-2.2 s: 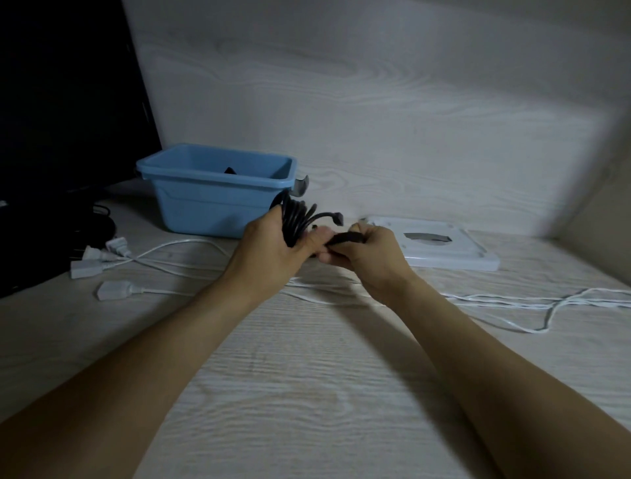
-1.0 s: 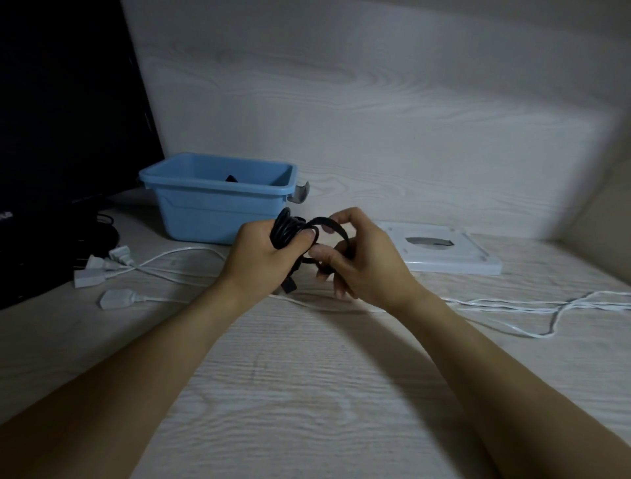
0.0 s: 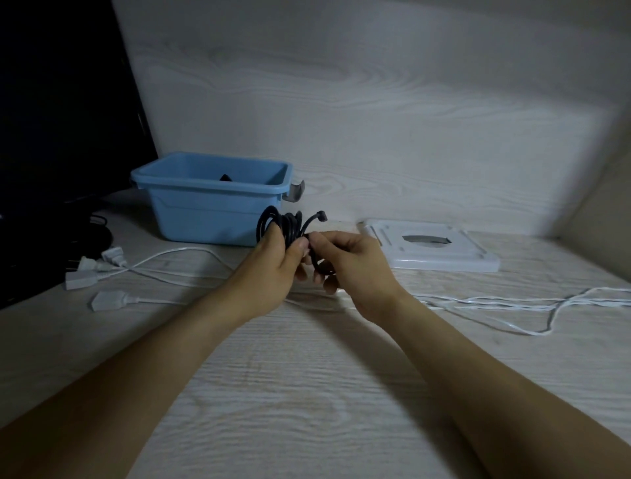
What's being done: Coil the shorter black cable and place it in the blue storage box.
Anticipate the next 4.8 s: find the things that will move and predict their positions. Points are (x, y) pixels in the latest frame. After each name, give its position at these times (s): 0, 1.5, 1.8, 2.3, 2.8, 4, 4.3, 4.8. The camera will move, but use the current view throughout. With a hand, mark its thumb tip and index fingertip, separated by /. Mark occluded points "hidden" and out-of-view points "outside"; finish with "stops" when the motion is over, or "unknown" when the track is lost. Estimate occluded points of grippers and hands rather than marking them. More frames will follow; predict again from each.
black cable: (284, 225) (289, 264) (292, 262) (296, 262) (303, 267) (289, 259) (286, 260) (303, 263)
black velcro strap: (318, 259) (316, 263) (332, 252) (313, 253) (304, 253) (298, 242) (296, 247) (316, 236)
left hand: (303, 234)/(299, 240) (296, 253)/(293, 274) (311, 256)/(304, 272) (320, 265)/(318, 277) (303, 233)/(297, 262) (303, 234)/(305, 241) (297, 235)/(279, 224) (314, 214)/(312, 240)
right hand: (313, 235)/(303, 255) (304, 243)/(298, 266) (314, 233)/(311, 258) (316, 226)/(305, 246) (305, 235)/(301, 218) (314, 240)/(313, 257) (310, 247)/(312, 263) (326, 237)/(329, 250)

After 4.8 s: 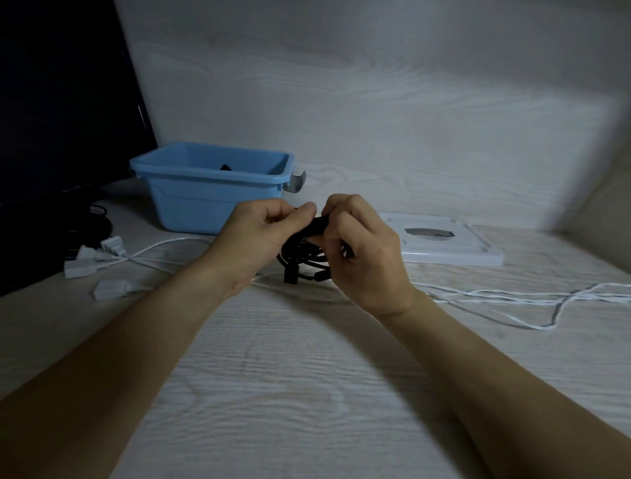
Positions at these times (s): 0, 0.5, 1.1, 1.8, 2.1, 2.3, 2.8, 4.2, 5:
black cable: (303, 253) (312, 275) (303, 273) (319, 297) (319, 291) (320, 287) (324, 288) (217, 107) (223, 155)
black velcro strap: (315, 226) (314, 229) (307, 231) (321, 242) (329, 227) (321, 240) (314, 239) hidden hidden
left hand: (313, 203)/(312, 230) (312, 219)/(322, 231) (297, 209)/(306, 231) (312, 227)/(316, 263) (321, 239)/(313, 262) (325, 246)/(324, 253) (333, 253)/(318, 232) (169, 77)/(194, 102) (204, 149)/(210, 135)
right hand: (326, 227)/(329, 240) (319, 231)/(331, 231) (316, 237)/(310, 235) (324, 223)/(319, 238) (325, 227)/(321, 236) (322, 232)/(322, 233) (319, 232)/(328, 245) (339, 240)/(336, 232) (334, 250)/(331, 239)

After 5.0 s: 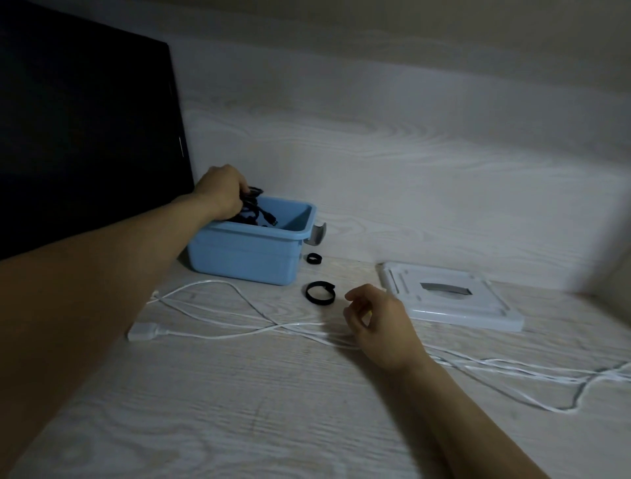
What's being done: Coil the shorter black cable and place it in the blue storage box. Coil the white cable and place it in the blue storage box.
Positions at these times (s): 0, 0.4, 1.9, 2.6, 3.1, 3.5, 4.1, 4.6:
black cable: (252, 207) (252, 211) (238, 218) stops
white extension cable: (271, 328) (271, 328) (305, 265) (336, 227) (303, 321) (308, 266) (302, 272) (332, 309)
left hand: (236, 204)/(243, 190) (252, 208)/(241, 204) (259, 260)/(228, 298) (292, 231)/(302, 256) (291, 231)/(306, 222) (323, 288)/(336, 283) (330, 281)/(335, 302) (339, 299)/(316, 315)
right hand: (348, 307)/(346, 296) (346, 310)/(343, 299) (344, 281)/(364, 309) (383, 275)/(379, 265) (318, 328)/(311, 326) (320, 327)/(315, 318) (331, 303)/(336, 308) (338, 311)/(329, 311)

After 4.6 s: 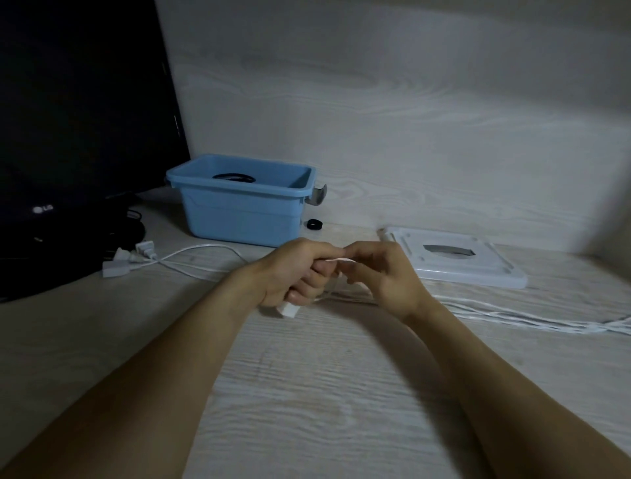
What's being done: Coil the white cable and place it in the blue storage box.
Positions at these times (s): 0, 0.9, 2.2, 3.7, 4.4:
white extension cable: (334, 261) (337, 246) (292, 241) (333, 286) (302, 212)
left hand: (342, 252)/(318, 265) (320, 229)/(333, 236) (287, 209)/(284, 204) (330, 247)/(333, 263) (240, 197)/(278, 195)
right hand: (340, 264)/(331, 264) (356, 236)/(355, 250) (313, 279)/(319, 285) (340, 244)/(344, 255) (358, 242)/(359, 244)

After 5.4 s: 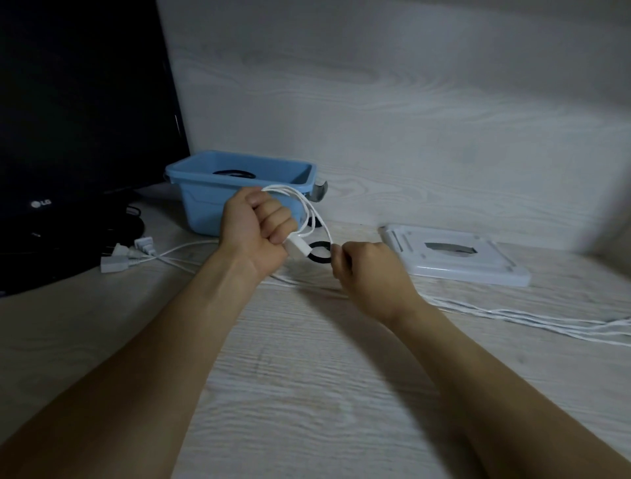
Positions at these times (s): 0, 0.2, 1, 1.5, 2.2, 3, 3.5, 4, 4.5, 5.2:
white extension cable: (302, 204) (303, 238) (320, 219) (332, 250) (313, 210) (290, 216) (327, 266) (344, 283) (298, 211) (275, 218)
left hand: (267, 192)/(255, 205) (241, 182)/(265, 196) (326, 225)/(339, 235) (340, 224)/(319, 251) (279, 197)/(264, 212) (293, 213)/(308, 217) (329, 240)/(327, 265) (340, 227)/(339, 245) (261, 206)/(251, 216) (255, 181)/(274, 195)
right hand: (333, 244)/(349, 275) (328, 257)/(351, 283) (319, 247)/(339, 240) (338, 238)/(333, 242) (363, 220)/(363, 238) (318, 243)/(325, 256) (332, 229)/(351, 239) (349, 210)/(347, 254) (354, 229)/(361, 245) (306, 278)/(306, 283)

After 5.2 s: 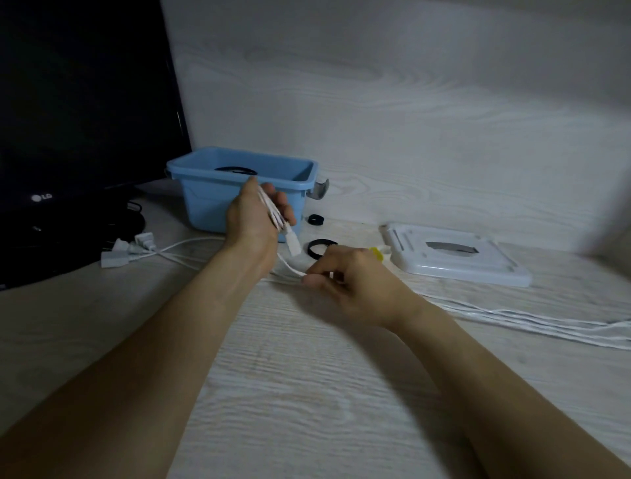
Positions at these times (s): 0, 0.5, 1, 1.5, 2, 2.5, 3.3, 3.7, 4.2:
white extension cable: (276, 214) (341, 248) (336, 280) (341, 248) (333, 237) (264, 226) (323, 235) (321, 268) (344, 247)
left hand: (256, 177)/(275, 191) (329, 224)/(326, 258) (336, 225)/(309, 249) (318, 211)/(319, 227) (310, 211)/(296, 222) (223, 213)/(229, 214) (326, 221)/(333, 244) (327, 233)/(313, 249) (327, 207)/(317, 234)
right hand: (307, 275)/(306, 281) (316, 247)/(346, 240) (333, 236)/(335, 261) (348, 233)/(345, 244) (344, 222)/(327, 220) (345, 251)/(342, 248) (338, 232)/(336, 226) (331, 235)/(346, 236) (353, 218)/(332, 248)

